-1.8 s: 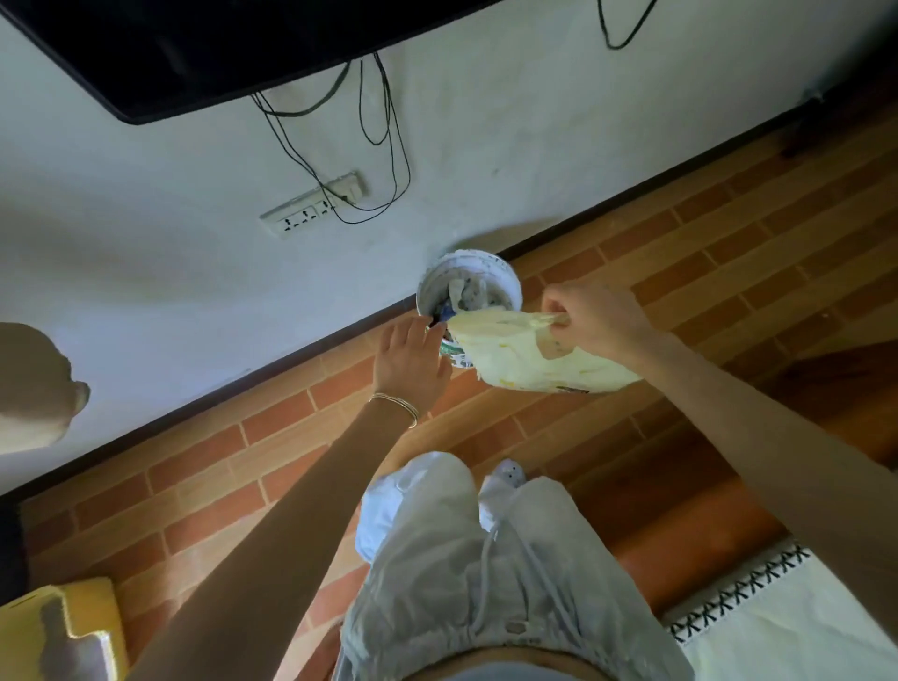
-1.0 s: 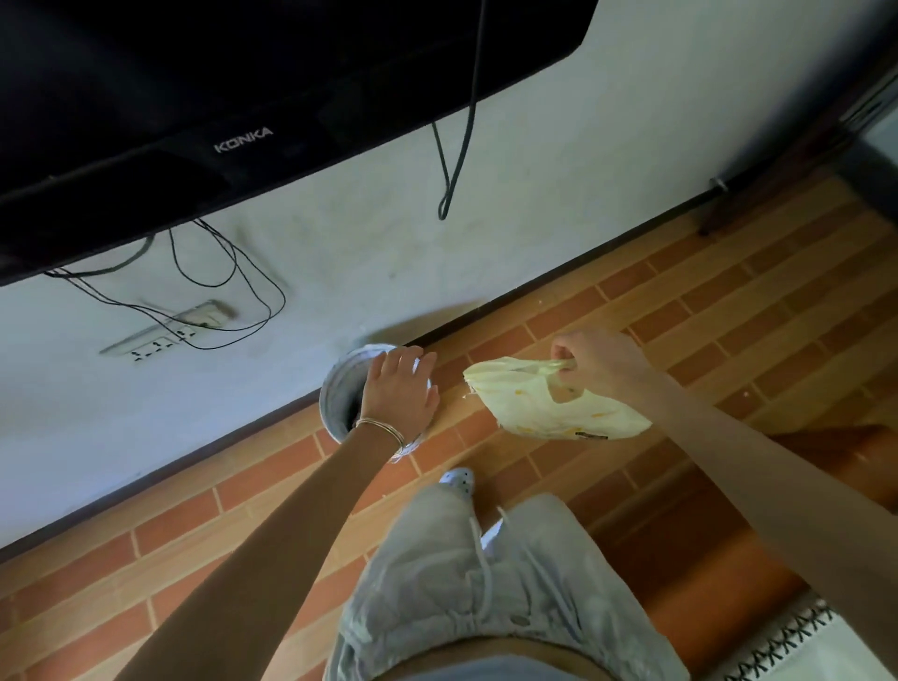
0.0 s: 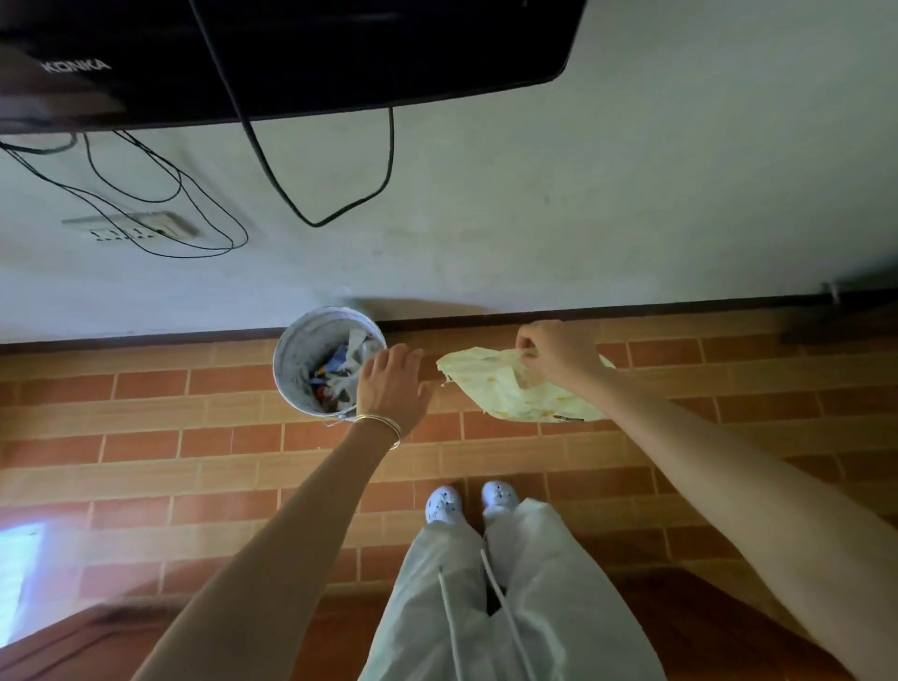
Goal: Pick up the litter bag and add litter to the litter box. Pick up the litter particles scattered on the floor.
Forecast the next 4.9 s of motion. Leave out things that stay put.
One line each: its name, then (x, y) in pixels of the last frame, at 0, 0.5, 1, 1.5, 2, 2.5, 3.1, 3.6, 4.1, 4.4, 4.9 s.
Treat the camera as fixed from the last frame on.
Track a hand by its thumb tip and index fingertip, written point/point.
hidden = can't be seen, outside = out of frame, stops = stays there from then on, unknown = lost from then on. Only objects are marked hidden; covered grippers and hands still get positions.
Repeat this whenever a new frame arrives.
pale yellow litter bag: (516, 386) (501, 370) (495, 359) (498, 320) (504, 341) (504, 341) (504, 341) hidden hidden hidden hidden
left hand: (426, 378)/(418, 349) (446, 389)/(435, 362) (454, 393)/(449, 374) (460, 363)/(455, 345) (458, 346)/(441, 318) (396, 394)/(354, 369) (74, 673)/(24, 647) outside outside outside outside
right hand: (525, 351)/(522, 354) (511, 349)/(514, 349) (502, 342)/(502, 341) (510, 290)/(502, 278) (495, 309)/(484, 281) (435, 338)/(407, 305) (129, 556)/(75, 529) outside outside outside outside

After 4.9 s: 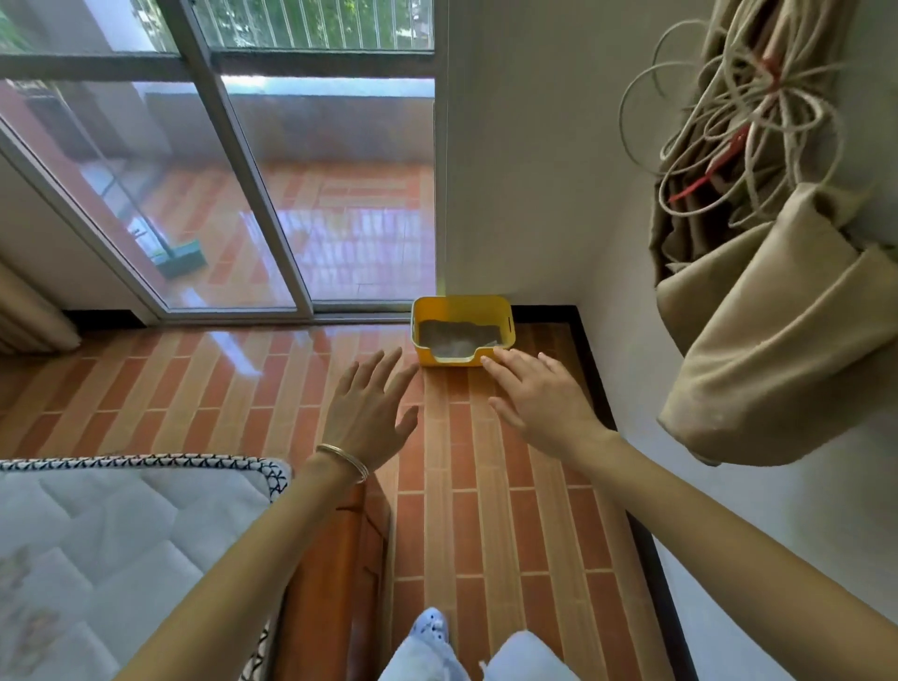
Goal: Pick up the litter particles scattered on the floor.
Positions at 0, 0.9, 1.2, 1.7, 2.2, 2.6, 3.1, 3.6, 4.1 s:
left hand: (416, 406)/(409, 370) (402, 290)/(388, 279) (397, 280)/(385, 273) (351, 271)/(343, 265) (372, 329)/(364, 316) (389, 364)/(382, 358) (395, 388)/(389, 383) (395, 391)/(390, 384) (378, 380)/(382, 376)
right hand: (490, 398)/(487, 359) (462, 269)/(449, 248) (453, 249)/(439, 232) (403, 233)/(391, 219) (413, 303)/(402, 292) (427, 363)/(416, 351) (423, 381)/(418, 370) (423, 379)/(417, 372) (421, 371)/(417, 368)

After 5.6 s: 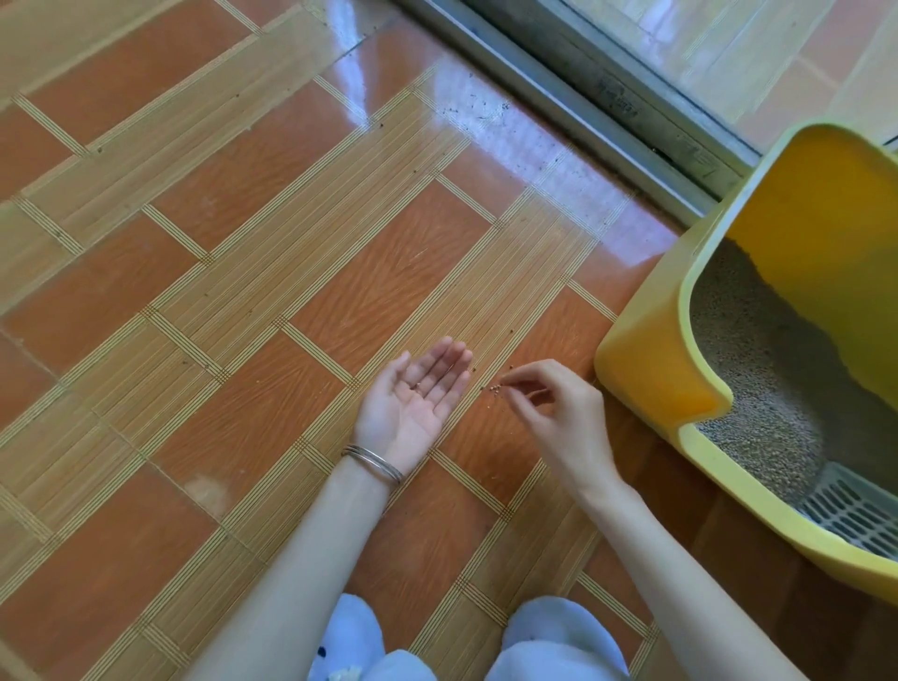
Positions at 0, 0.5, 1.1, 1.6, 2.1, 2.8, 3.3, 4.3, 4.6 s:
small bunch of grey litter granules: (492, 389) (492, 389) (492, 389) (492, 389) (492, 389) (395, 405) (391, 409) (399, 419) (405, 420)
left hand: (420, 351)/(460, 344) (398, 356)/(436, 345) (408, 362)/(450, 356) (442, 371)/(480, 366) (425, 371)/(463, 365) (393, 362)/(434, 353) (387, 366)/(428, 357) (397, 375)/(437, 369) (406, 380)/(445, 373)
right hand: (503, 390)/(501, 381) (494, 387)/(497, 376) (506, 401)/(503, 397) (521, 400)/(514, 387) (558, 396)/(556, 388) (517, 334)/(509, 322) (500, 390)/(488, 382) (499, 388)/(499, 395) (495, 389)/(497, 393)

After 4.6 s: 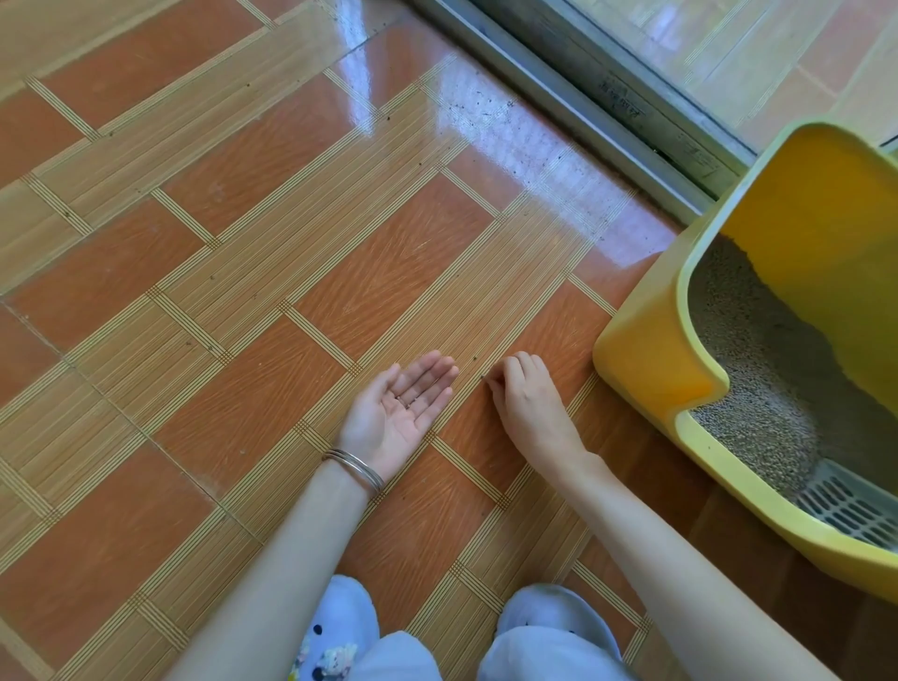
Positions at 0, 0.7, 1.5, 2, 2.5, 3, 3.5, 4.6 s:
small bunch of grey litter granules: (406, 406) (400, 397) (404, 395) (411, 397) (410, 395) (416, 399) stops
right hand: (495, 379)/(497, 382) (485, 365)/(484, 351) (474, 362)/(478, 359) (505, 386)/(503, 374) (492, 382)/(497, 376) (496, 376)/(508, 381) (469, 370)/(469, 363) (476, 372)/(472, 365)

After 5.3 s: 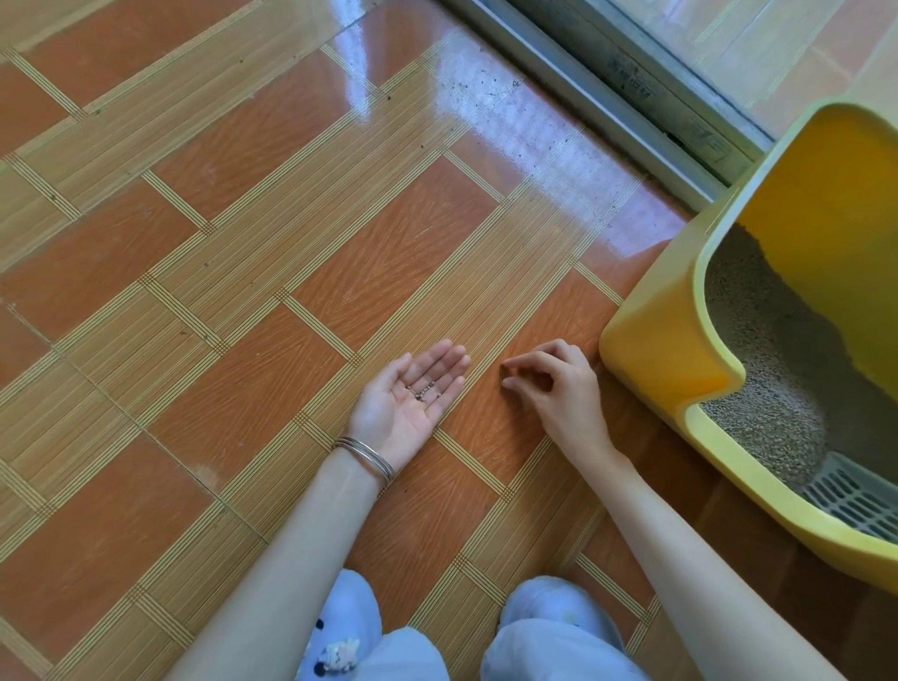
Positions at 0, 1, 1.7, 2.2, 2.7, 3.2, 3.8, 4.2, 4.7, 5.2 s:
small bunch of grey litter granules: (422, 392) (422, 395) (429, 399) (442, 404) (423, 405) (430, 407) (396, 397) (365, 383) (377, 389) (407, 395)
left hand: (421, 355)/(460, 349) (419, 356)/(459, 350) (422, 361)/(461, 355) (438, 367)/(476, 363) (419, 367)/(457, 361) (425, 369)/(464, 366) (389, 362)/(428, 353) (353, 348)/(392, 335) (369, 354)/(409, 342) (400, 358)/(439, 350)
right hand: (501, 379)/(505, 363) (501, 375)/(505, 372) (503, 375)/(511, 378) (508, 368)/(505, 352) (496, 376)/(500, 366) (498, 375)/(506, 373) (471, 353)/(470, 342) (445, 360)/(451, 350) (438, 359)/(450, 358) (477, 356)/(479, 361)

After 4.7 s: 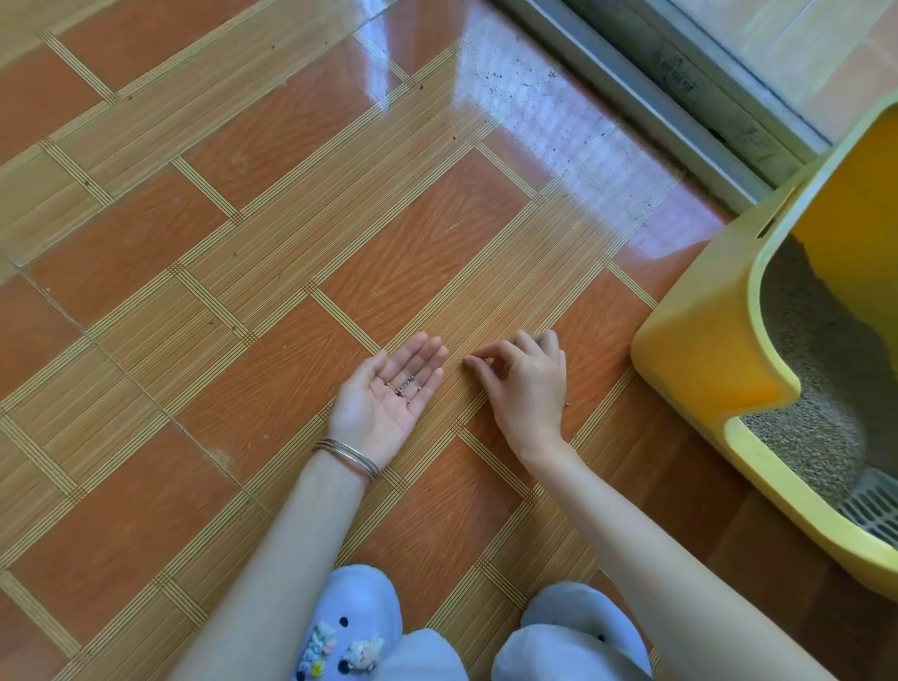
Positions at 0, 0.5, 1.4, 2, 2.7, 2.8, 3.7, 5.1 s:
small bunch of grey litter granules: (404, 386) (434, 393) (428, 388) (465, 400) (445, 401) (443, 401) (441, 404) (475, 409)
left hand: (397, 350)/(438, 340) (428, 355)/(468, 348) (420, 352)/(462, 346) (459, 365)/(496, 362) (441, 362)/(480, 358) (440, 365)/(479, 360) (437, 367)/(478, 361) (471, 376)/(510, 376)
right hand: (465, 357)/(477, 357) (507, 356)/(508, 361) (497, 366)/(505, 361) (504, 374)/(497, 367) (527, 378)/(529, 369) (522, 379)/(524, 366) (539, 389)/(542, 364) (526, 385)/(522, 377)

